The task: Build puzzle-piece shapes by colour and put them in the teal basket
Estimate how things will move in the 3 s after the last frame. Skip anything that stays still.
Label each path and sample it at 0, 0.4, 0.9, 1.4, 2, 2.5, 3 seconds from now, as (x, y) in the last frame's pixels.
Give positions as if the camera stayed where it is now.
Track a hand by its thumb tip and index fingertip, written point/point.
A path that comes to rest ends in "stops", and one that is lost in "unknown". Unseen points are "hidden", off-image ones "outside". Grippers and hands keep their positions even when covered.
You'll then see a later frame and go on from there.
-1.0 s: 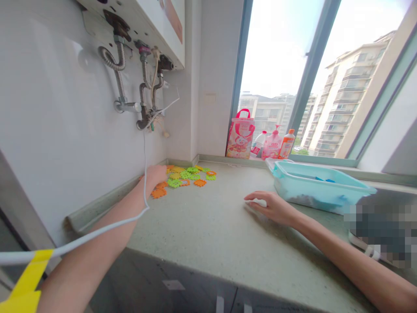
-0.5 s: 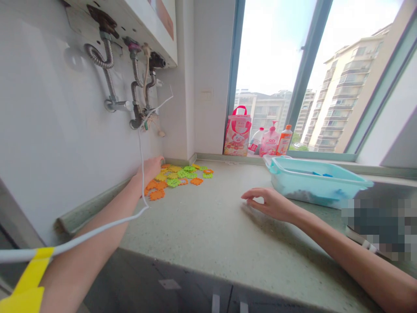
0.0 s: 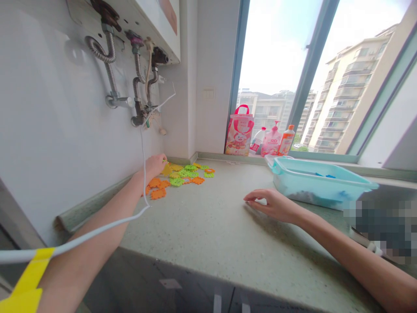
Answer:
yellow puzzle piece: (167, 169) (168, 159) (175, 174) hidden hidden hidden hidden
green puzzle piece: (176, 182) (176, 182) (176, 182) (186, 191) (184, 195) hidden hidden
orange puzzle piece: (198, 180) (198, 180) (198, 180) (201, 179) (210, 173) stops
left hand: (166, 163)/(166, 162) (170, 162)/(170, 159) (176, 180)/(174, 179) (179, 176)/(181, 173) (169, 174)/(175, 171) (172, 167)/(178, 165) (170, 173)/(170, 168)
right hand: (248, 203)/(244, 204) (249, 204)/(245, 206) (244, 207)/(237, 205) (201, 191)/(197, 188) (178, 190)/(179, 177) (180, 192)/(177, 182) (180, 193)/(178, 188)

